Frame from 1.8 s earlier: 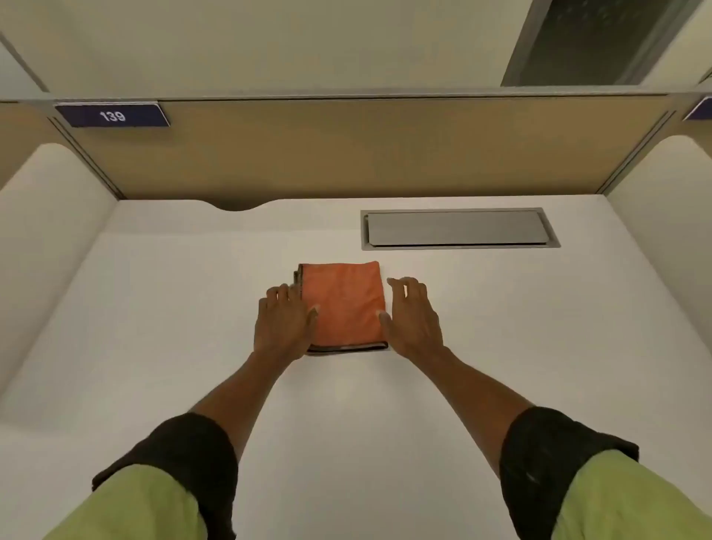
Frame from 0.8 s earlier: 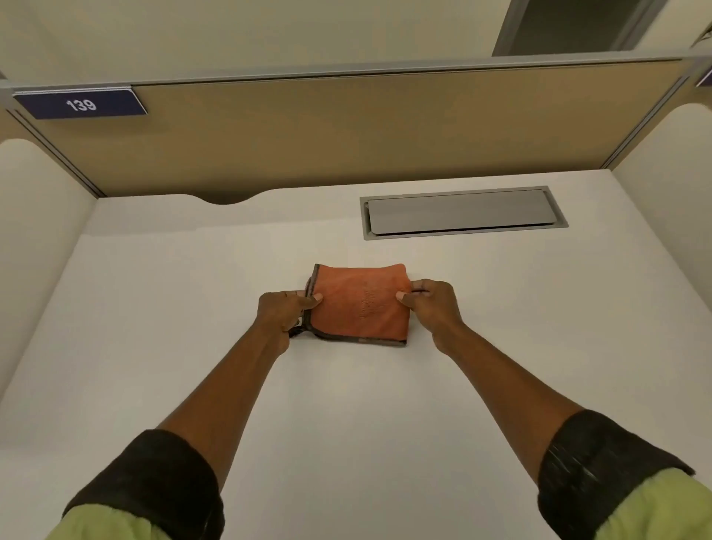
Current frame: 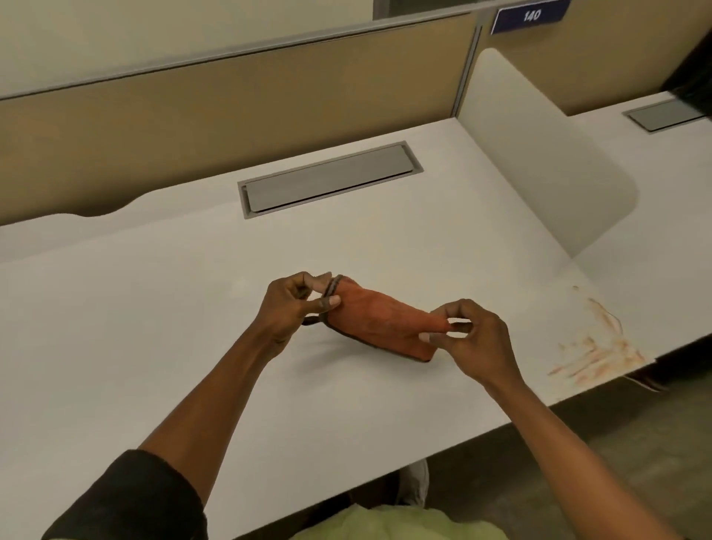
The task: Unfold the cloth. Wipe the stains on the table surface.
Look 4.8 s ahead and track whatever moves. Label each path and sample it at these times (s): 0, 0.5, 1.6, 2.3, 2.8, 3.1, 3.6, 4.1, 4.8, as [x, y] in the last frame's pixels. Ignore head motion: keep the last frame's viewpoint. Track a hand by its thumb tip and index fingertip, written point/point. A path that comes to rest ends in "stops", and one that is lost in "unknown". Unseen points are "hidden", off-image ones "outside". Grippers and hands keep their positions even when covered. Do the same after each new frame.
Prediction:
orange cloth with gray trim: [382, 320] [459, 365] [498, 329] [524, 349] [538, 333] [545, 353] [551, 363] [551, 360] [571, 320]
left hand: [340, 304]/[326, 297] [428, 330]/[425, 312] [432, 379]/[407, 335] [438, 375]/[407, 333] [480, 392]/[458, 343] [479, 392]/[460, 341] [480, 392]/[460, 342] [478, 392]/[460, 342] [492, 382]/[461, 339]
right hand: [421, 338]/[436, 323] [490, 386]/[509, 369] [474, 345]/[481, 308] [508, 369]/[517, 326] [523, 354]/[529, 315] [537, 380]/[533, 338] [541, 387]/[538, 344] [537, 379]/[538, 338] [555, 332]/[564, 296]

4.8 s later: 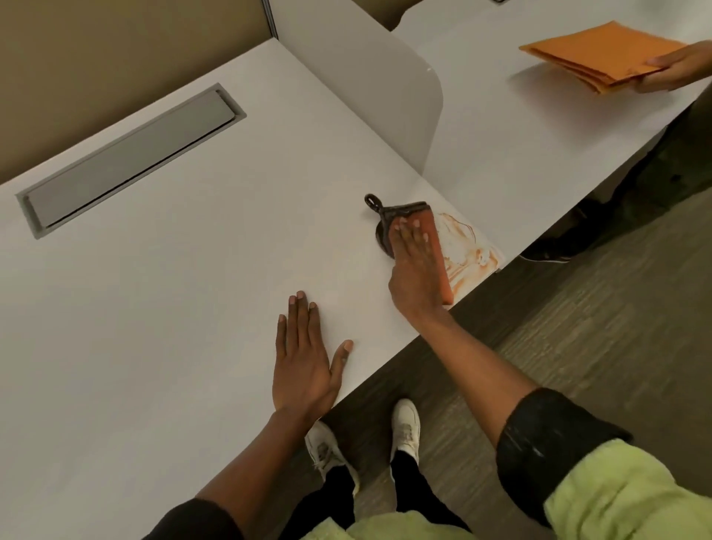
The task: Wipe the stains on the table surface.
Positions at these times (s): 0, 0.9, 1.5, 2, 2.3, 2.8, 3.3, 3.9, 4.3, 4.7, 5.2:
orange cloth with gray trim: [416, 245] [406, 269] [403, 244] [414, 256] [447, 237] [451, 226] [421, 245] [426, 260] [446, 230] [441, 245] [424, 282]
right hand: [404, 263]/[403, 222] [385, 282]/[398, 244] [380, 251]/[398, 216] [398, 269]/[403, 226] [422, 242]/[449, 209] [431, 238]/[453, 204] [407, 271]/[421, 228] [410, 265]/[428, 231] [424, 237]/[451, 205] [423, 252]/[443, 219] [410, 288]/[422, 251]

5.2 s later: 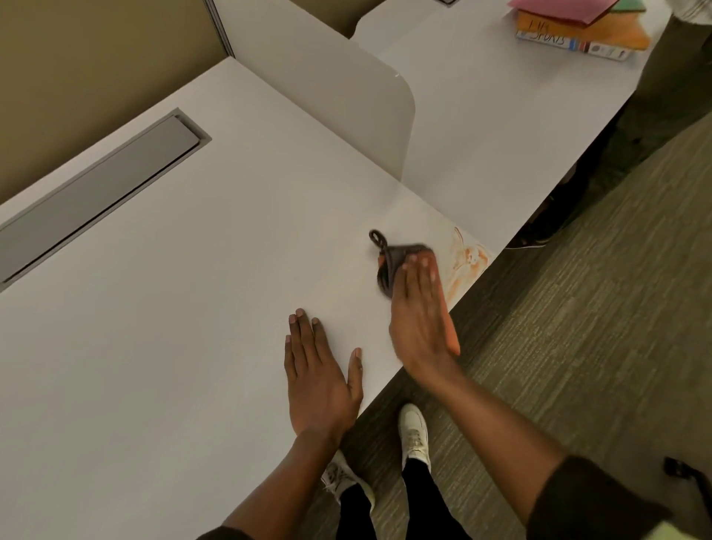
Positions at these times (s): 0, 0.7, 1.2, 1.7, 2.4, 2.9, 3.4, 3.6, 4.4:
orange cloth with gray trim: [419, 289] [410, 243] [405, 289] [433, 270] [425, 301] [435, 298] [445, 288] [467, 258] [470, 273]
left hand: [352, 348]/[310, 317] [352, 348]/[310, 318] [351, 348]/[310, 318] [352, 348]/[311, 319] [353, 346]/[311, 318] [379, 329]/[338, 303] stops
right hand: [406, 298]/[412, 259] [399, 255]/[405, 217] [393, 310]/[396, 269] [421, 289]/[427, 245] [420, 328]/[416, 280] [426, 321]/[425, 273] [435, 309]/[431, 264] [456, 277]/[459, 235] [455, 293]/[465, 249]

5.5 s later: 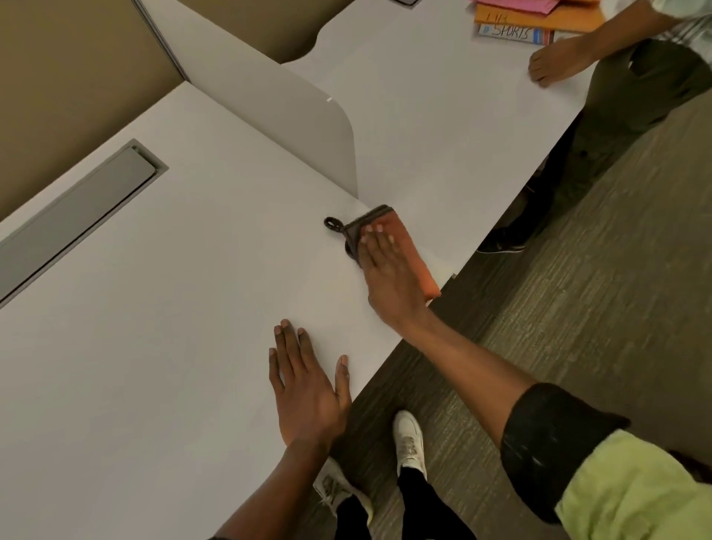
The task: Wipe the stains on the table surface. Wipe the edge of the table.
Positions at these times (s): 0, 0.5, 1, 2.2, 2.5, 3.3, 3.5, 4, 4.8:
orange cloth with gray trim: [393, 249] [403, 235] [413, 312] [418, 331] [407, 347] [434, 314] [447, 296] [453, 282] [450, 292]
left hand: [339, 355]/[296, 328] [339, 354]/[297, 328] [337, 355]/[298, 329] [330, 356]/[295, 329] [336, 356]/[316, 333] stops
right hand: [382, 269]/[368, 235] [392, 246]/[380, 208] [414, 336]/[381, 303] [396, 380]/[413, 328] [389, 369]/[413, 339] [431, 324]/[438, 298] [448, 304]/[453, 279] [434, 310]/[463, 275] [426, 319]/[456, 282]

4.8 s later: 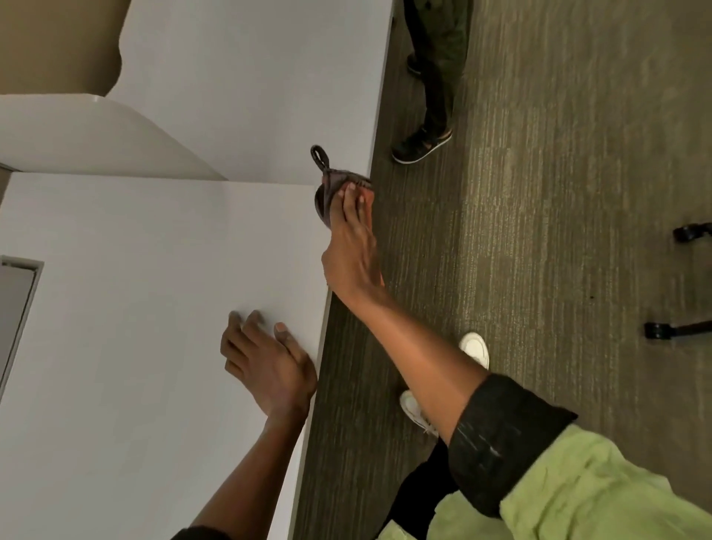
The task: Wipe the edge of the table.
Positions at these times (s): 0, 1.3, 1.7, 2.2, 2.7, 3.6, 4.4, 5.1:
orange cloth with gray trim: [347, 212] [354, 242] [393, 217] [402, 175] [338, 189] [328, 185] [357, 180] [342, 184]
left hand: [280, 331]/[259, 322] [278, 329]/[257, 319] [301, 244]/[272, 261] [289, 220]/[259, 250] stops
right hand: [342, 251]/[347, 199] [359, 248]/[344, 216] [405, 220]/[381, 192] [410, 179]/[382, 157] [349, 184]/[315, 172] [339, 196]/[314, 172] [359, 185]/[332, 161] [335, 185]/[316, 171]

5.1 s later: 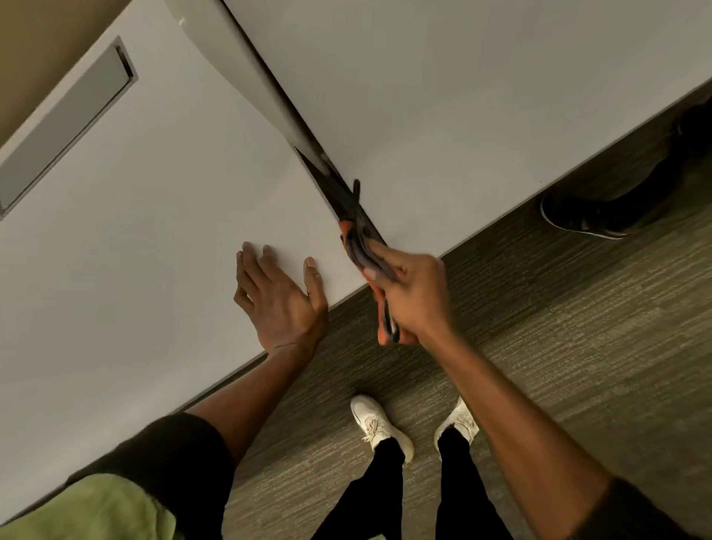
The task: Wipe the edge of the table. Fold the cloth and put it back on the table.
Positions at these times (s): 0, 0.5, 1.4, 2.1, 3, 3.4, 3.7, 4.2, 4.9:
orange cloth with gray trim: [372, 273] [332, 202] [370, 297] [305, 352] [157, 454] [47, 427] [44, 383] outside outside
left hand: [306, 259]/[266, 251] [304, 259]/[265, 251] [290, 259]/[266, 249] [239, 327]/[235, 285] [112, 425]/[139, 417] outside/[68, 443] [90, 428]/[79, 401] [67, 425]/[60, 399] outside
right hand: [363, 270]/[364, 236] [328, 204]/[327, 184] [365, 291]/[367, 269] [316, 336]/[300, 332] [136, 435]/[139, 411] [43, 382]/[41, 355] [26, 397]/[24, 342] outside outside

